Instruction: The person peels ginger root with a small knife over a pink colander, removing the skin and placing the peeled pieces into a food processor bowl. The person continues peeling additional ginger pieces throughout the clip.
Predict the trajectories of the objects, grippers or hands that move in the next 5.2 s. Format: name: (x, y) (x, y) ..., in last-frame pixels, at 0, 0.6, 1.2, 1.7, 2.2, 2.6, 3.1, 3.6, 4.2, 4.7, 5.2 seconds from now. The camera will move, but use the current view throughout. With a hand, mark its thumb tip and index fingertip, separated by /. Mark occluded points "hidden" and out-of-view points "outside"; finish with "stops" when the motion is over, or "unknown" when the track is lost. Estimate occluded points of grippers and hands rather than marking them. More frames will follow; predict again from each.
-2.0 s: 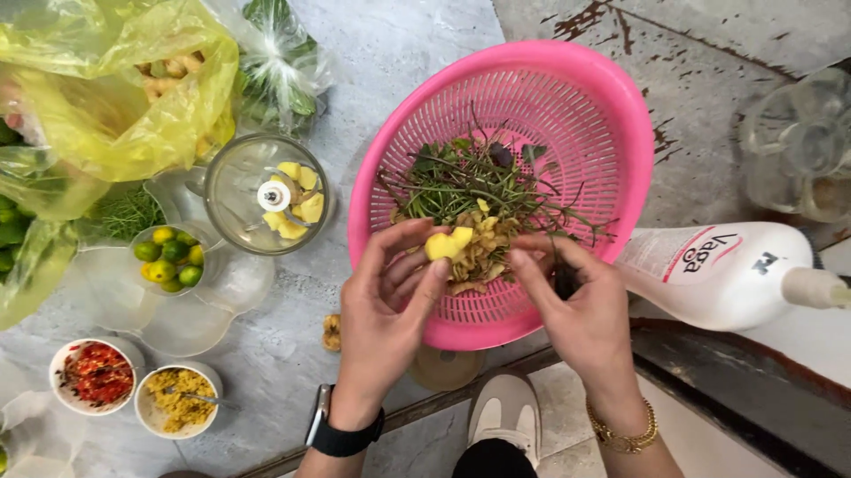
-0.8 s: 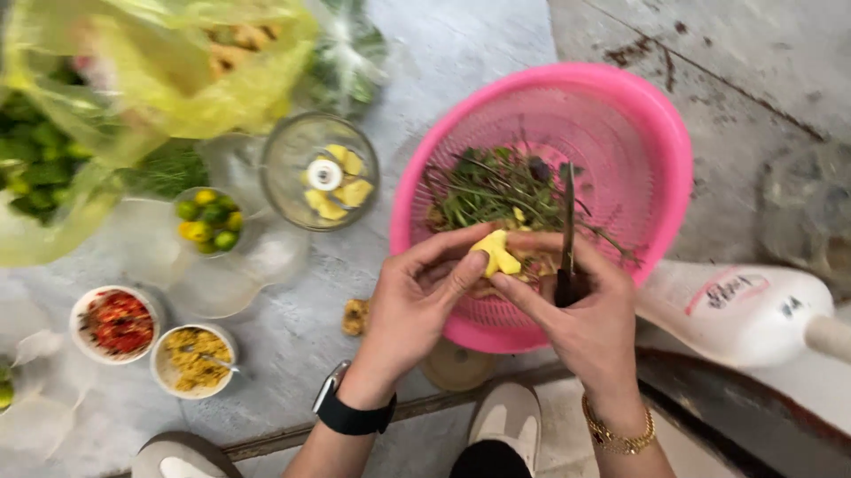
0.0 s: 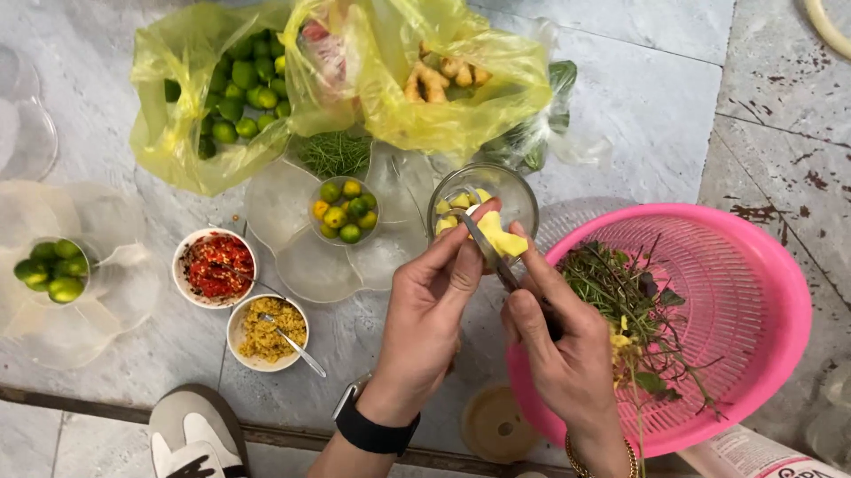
small black-handled knife: (503, 268) (467, 235) (466, 219) (475, 233) (562, 222) (654, 248) (613, 254) (488, 253) (459, 229) (459, 226) (464, 234)
small peeled yellow ginger piece: (499, 235) (457, 210) (453, 201) (420, 194) (489, 210) (491, 217) (427, 205) (460, 219) (445, 215) stops
left hand: (478, 250)/(494, 209) (433, 220)/(453, 186) (440, 220)/(443, 179) (394, 210)/(414, 177) (477, 231)/(481, 201) (481, 233)/(478, 203) (425, 226)/(407, 200) (446, 236)/(451, 205) (438, 232)/(435, 198) (436, 227)/(434, 194) (430, 231)/(437, 201)
right hand: (514, 294)/(521, 233) (477, 257)/(482, 207) (469, 223)/(451, 215) (477, 222)/(462, 167) (502, 224)/(507, 220) (584, 253)/(602, 273) (586, 279)/(612, 240) (498, 264)/(483, 214) (469, 247)/(457, 215) (470, 242)/(462, 210) (475, 243)/(459, 218)

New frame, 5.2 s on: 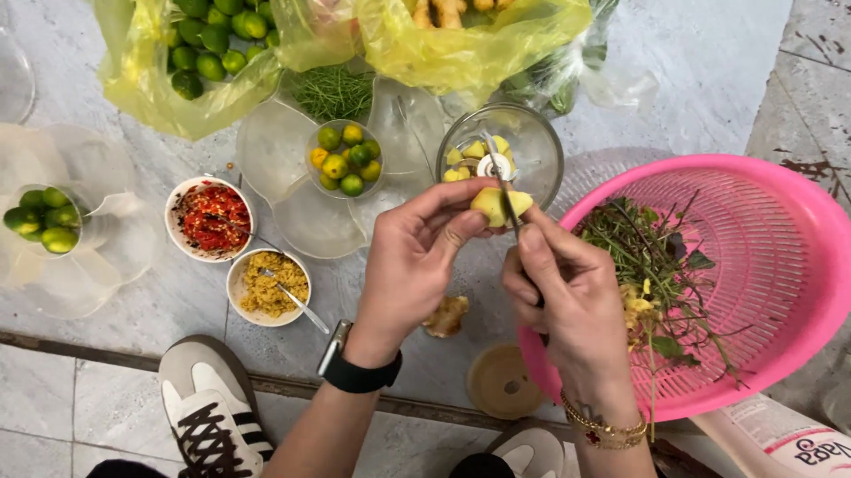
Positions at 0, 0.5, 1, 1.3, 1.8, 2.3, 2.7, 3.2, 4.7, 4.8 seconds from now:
small black-handled knife: (515, 226) (548, 229) (540, 225) (546, 224) (516, 238) (511, 240) (518, 240) (508, 241) (504, 236) (504, 235)
small peeled yellow ginger piece: (499, 204) (477, 193) (491, 195) (492, 189) (500, 196) (495, 201) (502, 198) (497, 209) stops
left hand: (484, 217)/(494, 185) (465, 206)/(476, 172) (482, 210)/(489, 174) (481, 210)/(482, 169) (488, 215)/(492, 181) (486, 221)/(489, 184) (484, 214)/(498, 162) (486, 216)/(510, 189) (490, 220)/(495, 178) (489, 221)/(495, 181)
right hand: (526, 237)/(511, 208) (561, 215)/(520, 176) (549, 223)/(595, 149) (558, 227)/(576, 163) (521, 248)/(524, 185) (520, 250)/(516, 193) (529, 255)/(527, 190) (516, 263)/(513, 208) (515, 252)/(507, 212) (514, 252)/(508, 213)

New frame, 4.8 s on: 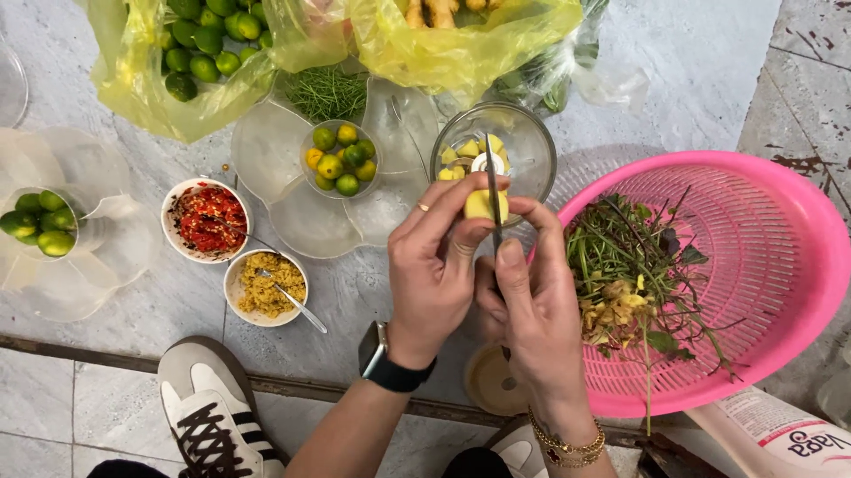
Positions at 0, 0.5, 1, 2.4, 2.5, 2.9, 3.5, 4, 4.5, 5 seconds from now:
small black-handled knife: (497, 232) (497, 227) (492, 219) (542, 231) (556, 235) (627, 279) (622, 341) (632, 385) (645, 424) (686, 438)
small peeled yellow ginger piece: (485, 206) (489, 207) (487, 201) (469, 180) (469, 178) hidden hidden hidden hidden hidden
knobby ginger root: (443, 316) (443, 316) (443, 316) (443, 316) (443, 316) (443, 316) (456, 328) (557, 359) (720, 400) (782, 424)
left hand: (481, 218)/(488, 179) (481, 212)/(505, 187) (482, 216)/(489, 203) (465, 188)/(488, 153) (468, 194)/(479, 146) (421, 225)/(417, 196) (468, 354)/(456, 304) (545, 389)/(522, 310) (644, 339)/(650, 337) (718, 355)/(706, 367)
right hand: (507, 249)/(502, 211) (504, 243)/(515, 204) (501, 243)/(512, 187) (558, 214)/(513, 182) (571, 221)/(529, 181) (647, 273)/(606, 221) (638, 340)/(594, 283) (668, 414)/(596, 310) (641, 451)/(688, 382) (682, 453)/(732, 409)

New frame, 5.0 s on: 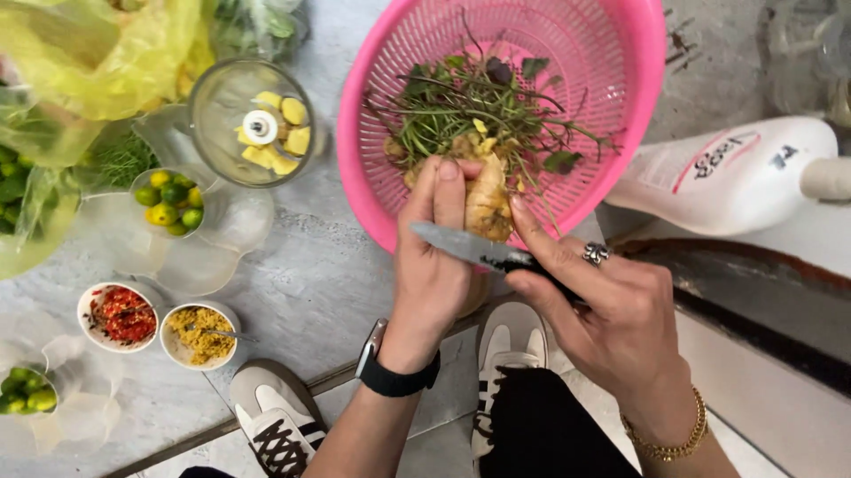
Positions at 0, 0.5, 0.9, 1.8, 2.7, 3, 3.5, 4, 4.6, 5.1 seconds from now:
small black-handled knife: (505, 259) (508, 262) (516, 248) (550, 223) (480, 255) (479, 245) (482, 250) (482, 239) (491, 241) (499, 222)
knobby ginger root: (487, 199) (489, 213) (498, 210) (461, 205) (467, 201) stops
left hand: (448, 168)/(486, 184) (455, 177)/(486, 197) (456, 181)/(487, 188) (428, 162)/(461, 167) (428, 163)/(456, 178) (419, 172)/(447, 187) (426, 166)/(455, 178) (410, 184)/(441, 187) (430, 171)/(455, 184) (424, 175)/(447, 186)
right hand: (513, 275)/(527, 209) (521, 278)/(519, 226) (523, 266)/(525, 219) (561, 217)/(517, 177) (490, 280)/(495, 218) (491, 268)/(491, 212) (495, 271)/(494, 220) (488, 258)/(492, 208) (498, 262)/(498, 200) (512, 237)/(489, 190)

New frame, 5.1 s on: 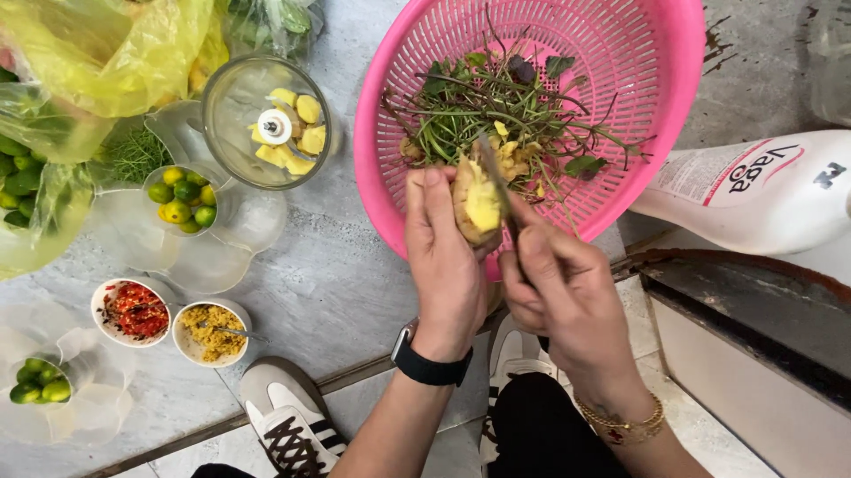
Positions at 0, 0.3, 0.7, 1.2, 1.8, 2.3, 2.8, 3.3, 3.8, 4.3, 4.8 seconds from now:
small black-handled knife: (511, 223) (562, 193) (495, 250) (486, 245) (500, 226) (501, 238) (506, 240) (506, 236) (530, 214) (487, 259) (483, 247)
knobby ginger root: (477, 202) (457, 196) (466, 187) (468, 191) (482, 204) (481, 202) (482, 207) (479, 213) (476, 210) (458, 192) (461, 198)
left hand: (431, 179)/(456, 188) (429, 162)/(455, 175) (436, 158)/(456, 164) (431, 181)/(455, 193) (440, 191)/(458, 204) (454, 181)/(464, 203) (462, 177)/(461, 205) (452, 175)/(448, 153) (445, 168)/(464, 199) (429, 168)/(478, 164) (425, 181)/(483, 186)
right hand: (524, 238)/(499, 190) (572, 204)/(561, 152) (501, 265)/(543, 171) (494, 259)/(501, 204) (503, 243)/(507, 198) (507, 254)/(504, 203) (510, 259)/(503, 204) (510, 255)/(501, 195) (537, 222)/(506, 179) (488, 276)/(502, 204) (493, 265)/(492, 210)

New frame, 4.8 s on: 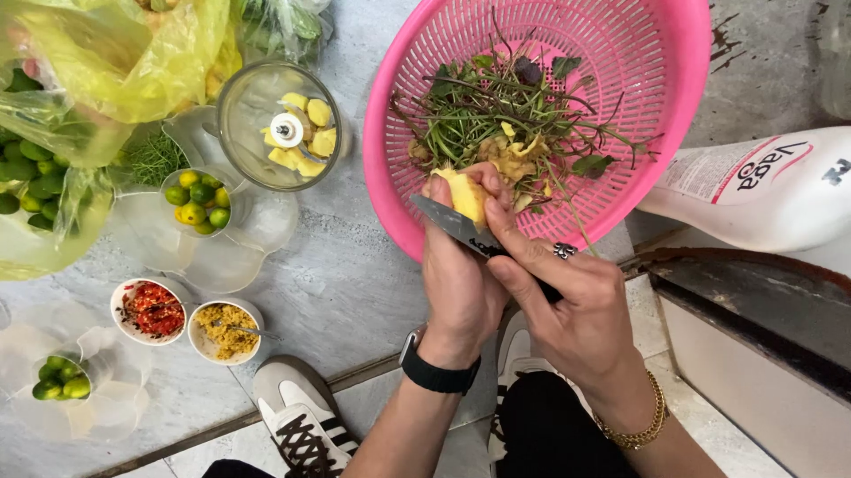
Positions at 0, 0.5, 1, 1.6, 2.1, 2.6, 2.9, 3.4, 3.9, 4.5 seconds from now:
small black-handled knife: (487, 246) (490, 242) (498, 233) (508, 228) (564, 217) (505, 246) (494, 242) (492, 249) (484, 249) (561, 189)
knobby ginger root: (465, 198) (472, 196) (474, 204) (484, 205) (462, 191) (463, 188) (469, 197) (465, 205) stops
left hand: (430, 182)/(487, 186) (444, 174)/(503, 183) (449, 175)/(514, 186) (459, 179)/(532, 163) (422, 165)/(504, 153) (412, 168)/(468, 161) (420, 170)/(475, 175) (416, 181)/(466, 188) (413, 175)/(470, 191) (420, 167)/(484, 190)
right hand: (497, 264)/(495, 209) (497, 262)/(497, 198) (502, 254)/(498, 211) (511, 246)/(507, 184) (586, 185)/(529, 150) (505, 267)/(517, 189) (493, 258)/(505, 187) (495, 268)/(497, 200) (495, 268)/(491, 207) (574, 207)/(579, 132)

